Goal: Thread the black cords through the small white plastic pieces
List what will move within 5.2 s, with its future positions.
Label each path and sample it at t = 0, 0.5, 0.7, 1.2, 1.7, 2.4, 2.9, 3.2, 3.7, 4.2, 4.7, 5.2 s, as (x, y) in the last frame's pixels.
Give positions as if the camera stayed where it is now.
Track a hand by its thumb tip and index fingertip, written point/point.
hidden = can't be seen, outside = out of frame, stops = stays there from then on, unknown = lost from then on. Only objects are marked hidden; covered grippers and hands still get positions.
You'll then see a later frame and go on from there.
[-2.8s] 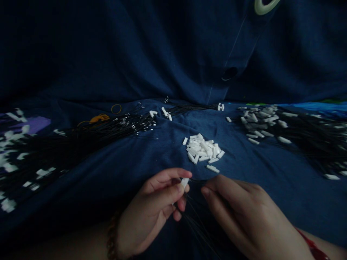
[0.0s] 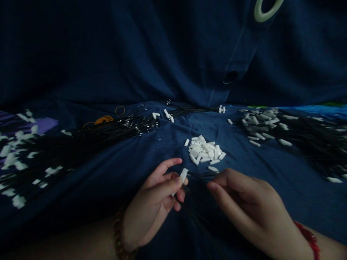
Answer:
small white plastic connector: (184, 174) (184, 174) (183, 174) (186, 176) (187, 178) (189, 181) (190, 182) (183, 172) (175, 168) (187, 184) (189, 184) (193, 188)
small bunch of black cords: (192, 199) (193, 199) (192, 200) (193, 202) (193, 203) (191, 211) (194, 214) (194, 196) (187, 195) (188, 213) (189, 210) (196, 216)
left hand: (182, 175)/(182, 160) (182, 178)/(182, 164) (181, 178)/(181, 164) (185, 179)/(184, 164) (185, 182)/(185, 166) (190, 185)/(190, 174) (192, 187)/(192, 180) (183, 178)/(184, 167) (176, 173)/(174, 157) (186, 187)/(195, 170) (191, 184)/(193, 166) (194, 190)/(197, 173)
right hand: (213, 190)/(218, 201) (212, 188)/(215, 198) (213, 192)/(212, 196) (210, 195)/(204, 194) (213, 196)/(209, 198) (209, 199)/(208, 202) (205, 195)/(209, 205) (221, 194)/(207, 176) (215, 176)/(203, 177) (205, 188)/(204, 191) (203, 195)/(205, 201) (197, 185)/(194, 188)

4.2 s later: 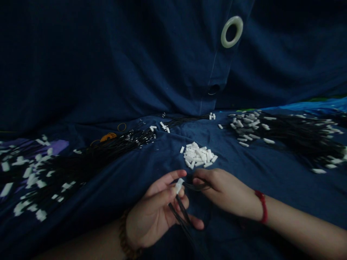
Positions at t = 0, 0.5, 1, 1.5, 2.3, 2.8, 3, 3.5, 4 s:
small white plastic connector: (179, 185) (182, 185) (186, 188) (179, 179) (182, 181) (192, 194) (194, 187) stops
small bunch of black cords: (182, 209) (183, 207) (189, 211) (183, 208) (185, 205) (189, 218) stops
left hand: (178, 186)/(185, 173) (182, 184)/(186, 170) (185, 190)/(189, 175) (178, 181)/(181, 170) (180, 183)/(185, 175) (191, 195)/(193, 188) (192, 193)/(189, 200) (189, 193)/(185, 199) (189, 188)/(195, 199)
right hand: (196, 187)/(196, 190) (194, 193)/(198, 199) (189, 185)/(187, 189) (200, 218)/(194, 220) (195, 211)/(191, 214) (197, 200)/(188, 199) (199, 191)/(191, 191) (196, 194)/(190, 197) (195, 191)/(189, 195)

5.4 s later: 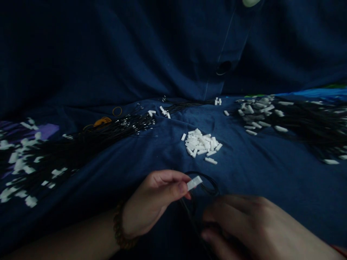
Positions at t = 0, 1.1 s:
small bunch of black cords: (189, 211) (190, 204)
right hand: (218, 228)/(207, 233) (203, 218)/(198, 226)

